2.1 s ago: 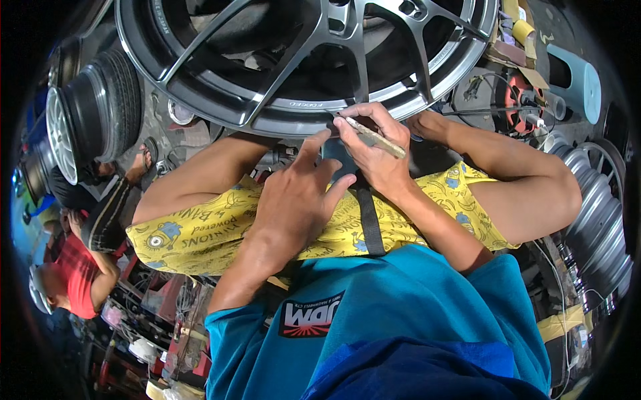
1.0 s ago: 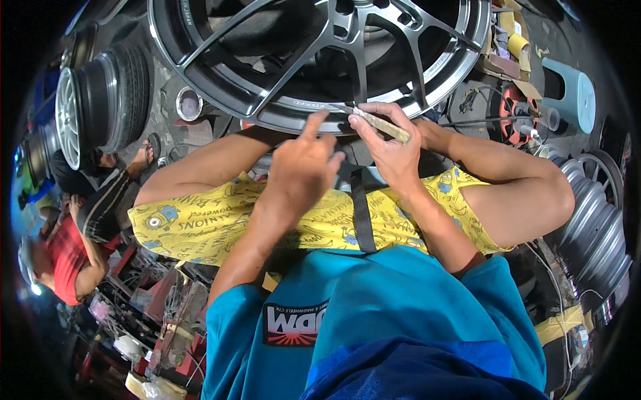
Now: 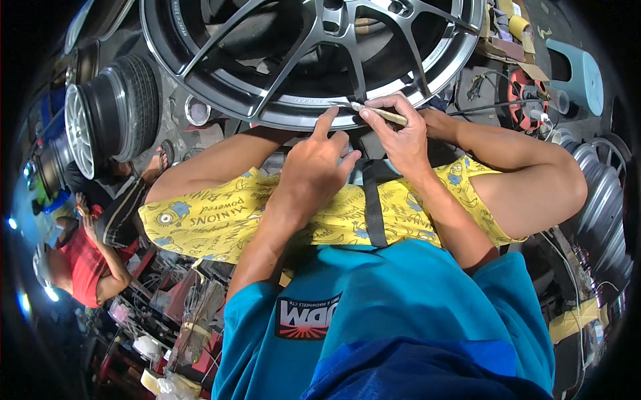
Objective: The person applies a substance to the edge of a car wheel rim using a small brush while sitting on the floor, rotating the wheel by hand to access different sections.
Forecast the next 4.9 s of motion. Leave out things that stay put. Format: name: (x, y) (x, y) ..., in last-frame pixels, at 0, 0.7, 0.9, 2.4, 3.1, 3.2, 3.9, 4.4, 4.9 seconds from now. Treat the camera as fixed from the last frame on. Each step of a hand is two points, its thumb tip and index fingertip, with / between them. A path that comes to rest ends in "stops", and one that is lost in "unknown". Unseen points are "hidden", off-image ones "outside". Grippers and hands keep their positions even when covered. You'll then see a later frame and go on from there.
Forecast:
small blade tool with tape-wrapped handle: (374, 112) (371, 110) (371, 110) (389, 113) (389, 140) (390, 138) (356, 123) (356, 131) (354, 117)
left hand: (355, 156)/(339, 154) (354, 158)/(340, 153) (354, 157)/(340, 153) (348, 156)/(334, 151) (332, 160)/(328, 159) (316, 156)/(315, 155) (208, 136)/(204, 137) (212, 144)/(208, 145) (206, 144)/(207, 144)
right hand: (364, 113)/(368, 107) (360, 111)/(364, 105) (360, 113)/(364, 104) (388, 107)/(385, 105) (345, 157)/(344, 148) (343, 148)/(343, 140) (331, 112)/(330, 105) (330, 117)/(333, 110) (326, 109)/(328, 101)

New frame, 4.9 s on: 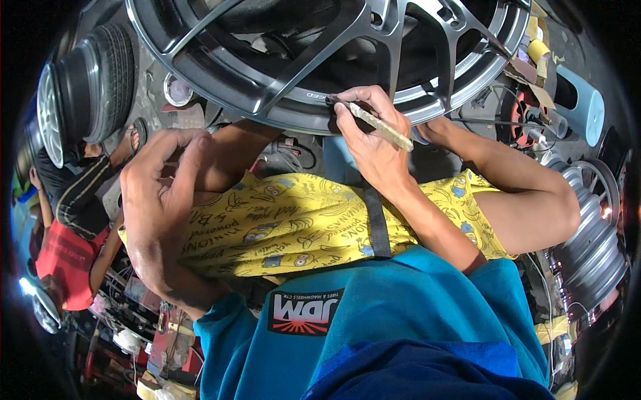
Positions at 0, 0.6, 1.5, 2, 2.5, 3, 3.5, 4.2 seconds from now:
small blade tool with tape-wrapped handle: (373, 121) (368, 113) (370, 106) stops

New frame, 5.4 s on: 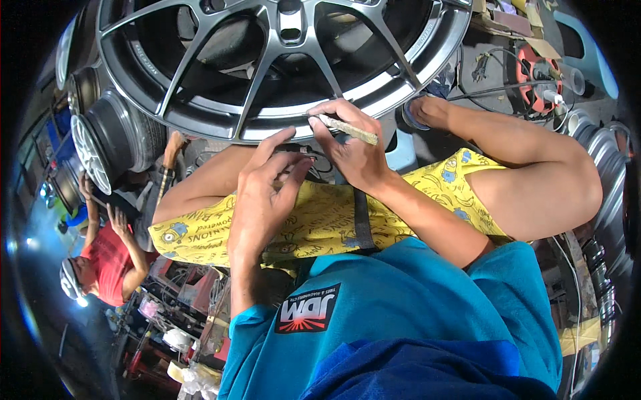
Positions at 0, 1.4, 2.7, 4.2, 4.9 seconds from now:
small blade tool with tape-wrapped handle: (344, 127) (338, 125) (343, 112) stops
left hand: (304, 167)/(303, 157) (317, 157)/(302, 159) (338, 169)/(321, 167) (335, 170)/(322, 162) (334, 171)/(323, 160)
right hand: (317, 122)/(319, 113) (314, 119)/(315, 111) (317, 112)/(317, 105) (315, 108)/(317, 102) (315, 107)/(319, 101)

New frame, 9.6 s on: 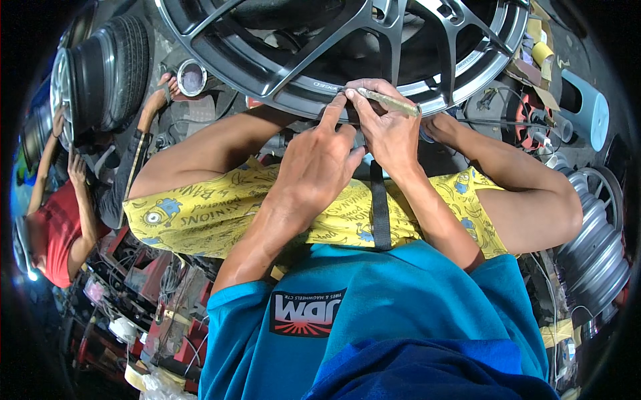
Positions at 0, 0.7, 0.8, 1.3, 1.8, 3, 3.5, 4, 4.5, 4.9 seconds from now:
small blade tool with tape-wrapped handle: (382, 100) (384, 100) (384, 101) (385, 102) (383, 106) (380, 114) stops
left hand: (358, 155)/(342, 145) (355, 155)/(340, 146) (355, 152)/(341, 144) (355, 150)/(338, 146) (354, 154)/(341, 144) (355, 156)/(343, 142) (356, 156)/(343, 143) (355, 156)/(344, 142) (355, 155)/(343, 142) (350, 138)/(334, 133)
right hand: (354, 92)/(353, 89) (354, 92)/(353, 89) (356, 91)/(355, 88) (354, 92)/(358, 92) stops

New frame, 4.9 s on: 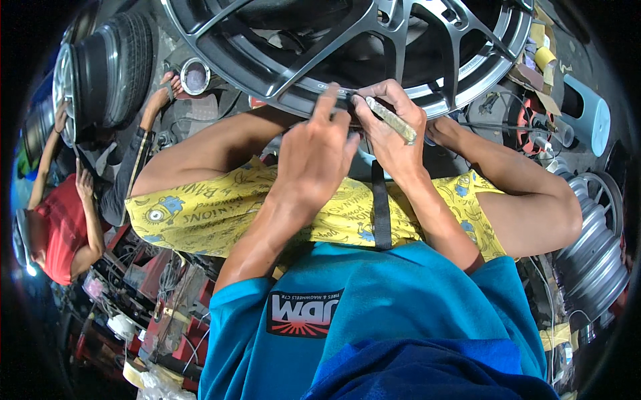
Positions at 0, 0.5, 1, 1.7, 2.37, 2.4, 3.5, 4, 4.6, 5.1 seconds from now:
small blade tool with tape-wrapped handle: (387, 117) (384, 113) (383, 111) (382, 111) (404, 125) (406, 125) (387, 122) (388, 119) (391, 107) (391, 108)
left hand: (353, 140)/(337, 134) (361, 151)/(339, 151) (360, 153)/(339, 151) (358, 153)/(341, 148) (356, 144)/(339, 139) (355, 144)/(338, 139) (357, 155)/(350, 145) stops
right hand: (359, 99)/(364, 98) (359, 99)/(361, 96) (356, 99)/(357, 96) (355, 99)/(356, 96) (369, 100)/(376, 98) (371, 101)/(378, 98) (362, 105)/(363, 97) (361, 104)/(361, 97) stops

